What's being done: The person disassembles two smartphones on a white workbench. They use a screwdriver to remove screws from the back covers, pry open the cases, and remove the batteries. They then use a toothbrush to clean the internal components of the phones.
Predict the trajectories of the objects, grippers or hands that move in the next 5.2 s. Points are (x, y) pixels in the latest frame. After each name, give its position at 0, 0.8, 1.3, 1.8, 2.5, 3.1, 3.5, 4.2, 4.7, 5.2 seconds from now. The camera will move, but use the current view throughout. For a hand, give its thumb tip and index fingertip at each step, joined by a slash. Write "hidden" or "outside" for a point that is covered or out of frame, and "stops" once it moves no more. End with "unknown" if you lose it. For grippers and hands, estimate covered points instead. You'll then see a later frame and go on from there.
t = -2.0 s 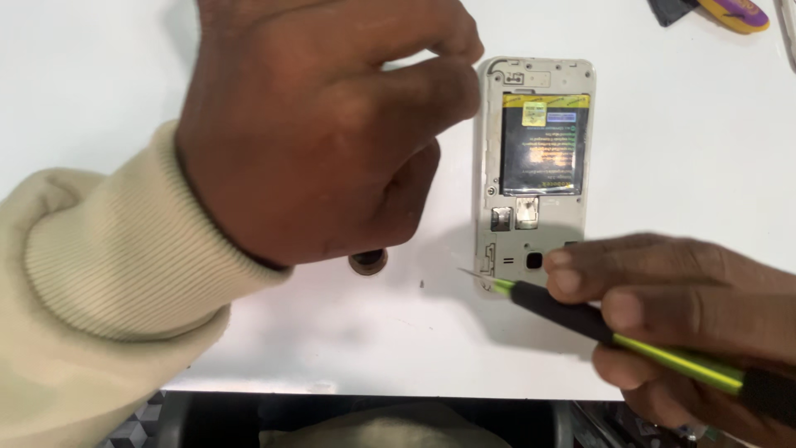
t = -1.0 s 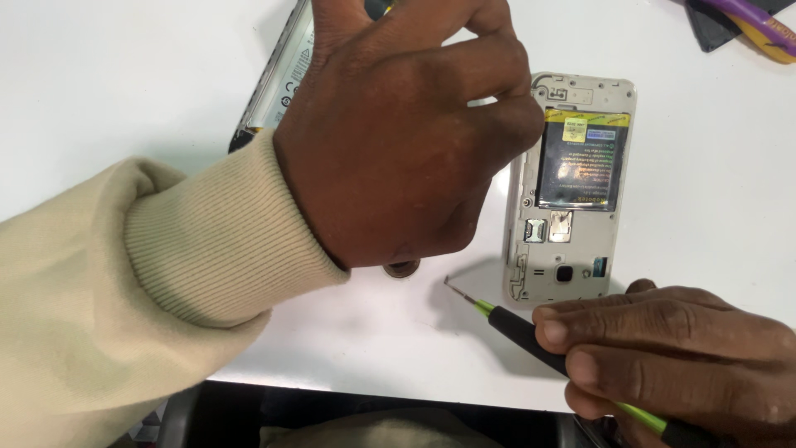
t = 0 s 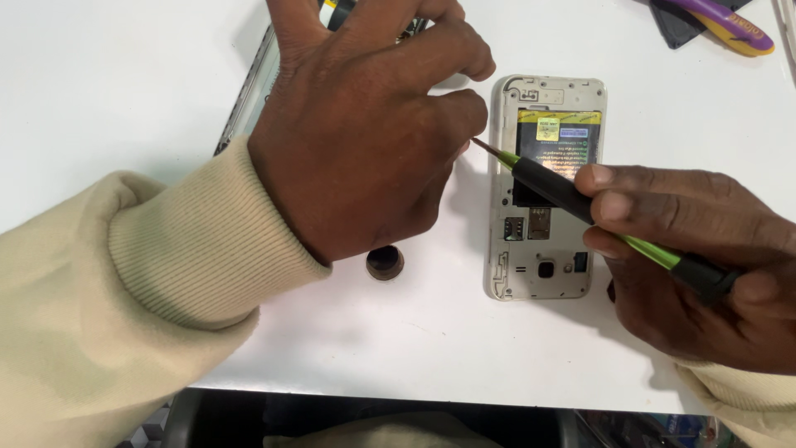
green and black screwdriver: (609, 225) (589, 242) (645, 215) (643, 215) (459, 325) (568, 239) (569, 269) (577, 287) (560, 304) (517, 302)
white smartphone without back cover: (549, 188) (549, 188) (549, 188) (549, 188) (441, 193) (343, 217) (355, 207) (397, 215) (396, 217) (397, 208)
black phone battery with yellow strip: (556, 158) (556, 158) (556, 158) (556, 158) (450, 168) (354, 194) (365, 185) (403, 192) (401, 194) (400, 185)
tiny screw: (474, 139) (470, 155) hidden hidden hidden hidden hidden hidden hidden hidden
left hand: (429, 118)/(440, 129) (407, 81)/(413, 89) (403, 129)/(439, 105) (449, 248)/(466, 166) (402, 255)/(422, 156) (337, 258)/(330, 188) (352, 236)/(361, 164) (383, 239)/(387, 146) (379, 243)/(394, 147) (377, 239)/(388, 152)
right hand: (620, 264)/(639, 233) (588, 258)/(676, 280) (643, 235)/(648, 217) (656, 233)/(646, 204) (449, 346)/(442, 348) (495, 268)/(499, 255) (532, 294)/(543, 285) (540, 290)/(555, 294) (512, 285)/(533, 294) (494, 304)/(514, 321)

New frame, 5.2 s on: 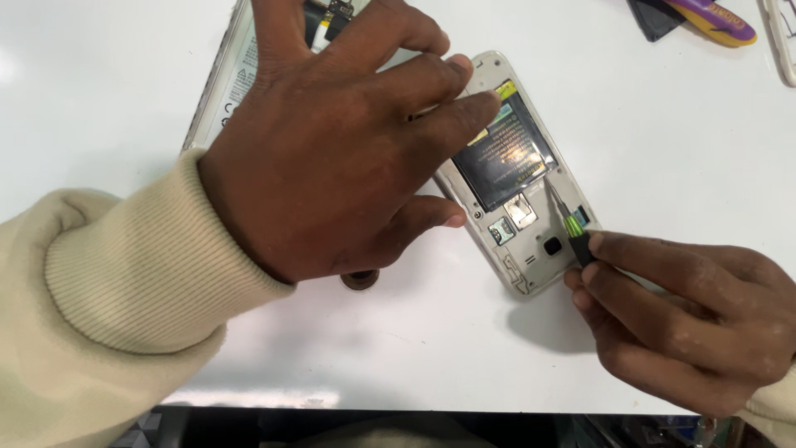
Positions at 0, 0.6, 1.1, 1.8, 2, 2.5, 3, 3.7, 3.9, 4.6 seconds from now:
green and black screwdriver: (609, 292) (601, 289) (597, 286) (598, 293) (596, 292) (651, 304) (652, 278) (561, 295) (542, 313) (543, 289)
white smartphone without back cover: (512, 174) (513, 179) (508, 175) (506, 174) (504, 171) (502, 171) (501, 185) (476, 211) (471, 227) (488, 300)
black phone battery with yellow strip: (506, 147) (506, 152) (501, 150) (498, 149) (496, 145) (497, 148) (496, 161) (482, 177) (484, 191) (500, 251)
left hand: (449, 222)/(474, 112) (452, 233)/(468, 126) (448, 223)/(475, 117) (446, 222)/(477, 108) (447, 219)/(474, 112) (435, 216)/(472, 125) (435, 220)/(462, 130) (470, 269)/(481, 135) (476, 274)/(483, 146) (485, 302)/(508, 195)
right hand: (579, 296)/(608, 314) (574, 307)/(608, 322) (570, 300)/(595, 320) (579, 299)/(595, 324) (579, 299)/(591, 322) (592, 303)/(612, 315) (583, 285)/(607, 261) (547, 317)/(546, 296) (521, 330)/(522, 309) (524, 302)/(524, 280)

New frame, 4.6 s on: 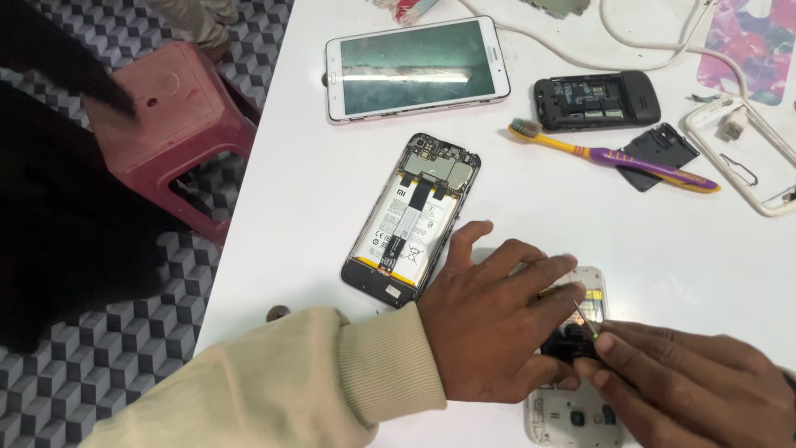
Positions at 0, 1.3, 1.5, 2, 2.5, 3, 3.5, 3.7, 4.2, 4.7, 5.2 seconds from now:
green and black screwdriver: (616, 367) (660, 393) (643, 406) (663, 376) (689, 372) (675, 397) (669, 401) (653, 409) (637, 407) (704, 407) (764, 294)
white smartphone without back cover: (570, 361) (561, 303) (561, 303) (587, 350) (572, 314) (573, 306) (570, 304) (569, 299) (571, 298) (588, 346) (580, 320)
black phone battery with yellow strip: (573, 324) (564, 276) (564, 277) (590, 322) (575, 287) (573, 279) (572, 277) (571, 275) (569, 272) (591, 320) (582, 295)
left hand: (568, 375)/(574, 290) (568, 348)/(560, 266) (564, 351)/(562, 265) (580, 387)/(590, 307) (581, 364)/(565, 274) (578, 359)/(566, 268) (576, 358)/(563, 268) (577, 356)/(565, 265) (578, 364)/(569, 257) (595, 405)/(592, 293) (587, 379)/(566, 264)
right hand: (603, 381)/(598, 357) (600, 362)/(632, 355) (595, 377)/(627, 373) (614, 352)/(648, 349) (606, 369)/(626, 345) (608, 378)/(645, 360) (604, 379)/(638, 366) (600, 383)/(638, 377) (594, 381)/(646, 392) (619, 356)/(667, 353) (680, 308)/(720, 271)

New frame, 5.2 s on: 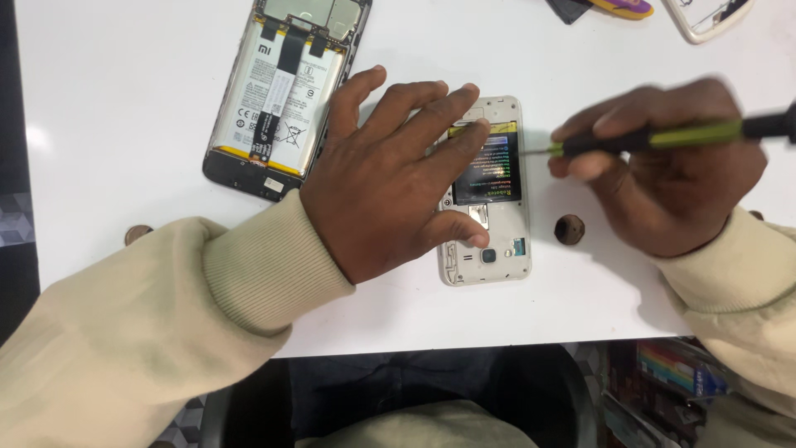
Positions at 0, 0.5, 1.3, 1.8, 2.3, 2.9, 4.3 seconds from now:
green and black screwdriver: (659, 138) (661, 97) (588, 283) (544, 300) (540, 297) (580, 292) (630, 212)
white smartphone without back cover: (484, 190) (484, 191) (482, 190) (479, 189) (478, 188) (477, 199) (458, 205)
black phone battery with yellow strip: (486, 163) (486, 164) (484, 163) (482, 162) (483, 160) (500, 154) (555, 92)
left hand: (488, 249)/(472, 131) (494, 247)/(472, 134) (487, 253)/(476, 140) (479, 257)/(480, 134) (480, 258)/(486, 127) (480, 164)/(487, 121) (415, 139)/(452, 107)
right hand: (578, 165)/(622, 118) (588, 121)/(617, 97) (528, 276)/(557, 259) (517, 265)/(540, 272) (521, 262)/(538, 268) (531, 264)/(555, 265) (563, 212)/(581, 150)

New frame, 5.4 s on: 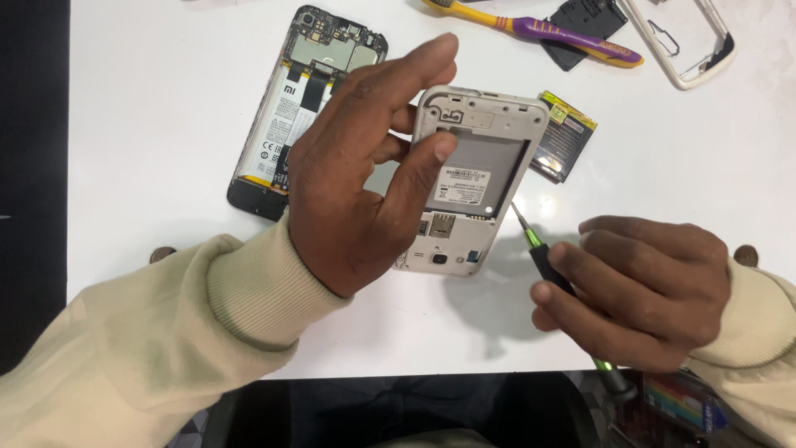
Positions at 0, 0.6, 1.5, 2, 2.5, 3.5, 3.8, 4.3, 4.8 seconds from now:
green and black screwdriver: (572, 305) (561, 305) (641, 324) (640, 179) (627, 184) (632, 188) (631, 208) (578, 250) (626, 274)
white smartphone without back cover: (463, 182) (455, 184) (492, 213) (475, 191) (474, 195) (474, 187) (479, 177) (481, 185) (486, 155)
left hand: (451, 135)/(438, 60) (449, 154)/(444, 72) (487, 283)/(514, 264) (480, 253)/(499, 227) (475, 256)/(498, 231) (474, 308)/(502, 235) (504, 278)/(514, 166) (495, 231)/(468, 76) (475, 187)/(396, 39)
right hand: (532, 304)/(545, 275) (529, 302)/(542, 286) (587, 330)/(630, 292) (610, 211)/(608, 167) (586, 221)/(591, 176) (602, 213)/(599, 173) (586, 216)/(594, 183) (541, 262)/(560, 230) (577, 297)/(601, 250)

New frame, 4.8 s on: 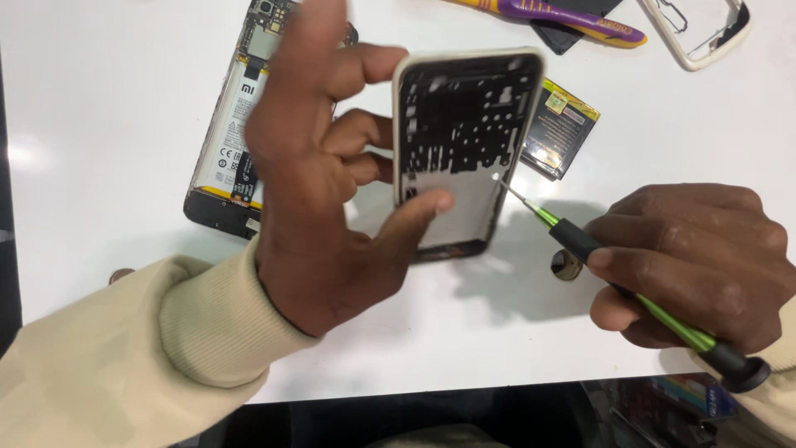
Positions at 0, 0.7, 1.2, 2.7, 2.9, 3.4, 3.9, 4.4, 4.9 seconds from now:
green and black screwdriver: (628, 284) (582, 309) (610, 307) (658, 148) (670, 112) (592, 238) (509, 187) (484, 135) (484, 135)
white smartphone without back cover: (460, 159) (476, 155) (493, 161) (413, 69) (404, 49) (446, 151) (463, 185) (472, 188) (490, 225)
black phone battery with yellow strip: (558, 129) (558, 129) (558, 129) (558, 129) (558, 129) (558, 129) (551, 121) (534, 124) (534, 124)
left hand: (452, 195)/(343, 26) (451, 211)/(432, 88) (441, 225)/(410, 88) (375, 136)/(374, 38) (382, 116)/(379, 61) (463, 216)/(459, 211) (450, 190)/(452, 172) (437, 169)/(473, 166) (433, 165)/(483, 142)
right hand: (573, 310)/(600, 255) (528, 323)/(547, 269) (557, 337)/(587, 278) (612, 177)/(646, 152) (645, 147)/(654, 129) (565, 271)/(577, 221) (525, 229)/(526, 197) (515, 297)/(505, 169) (551, 305)/(486, 195)

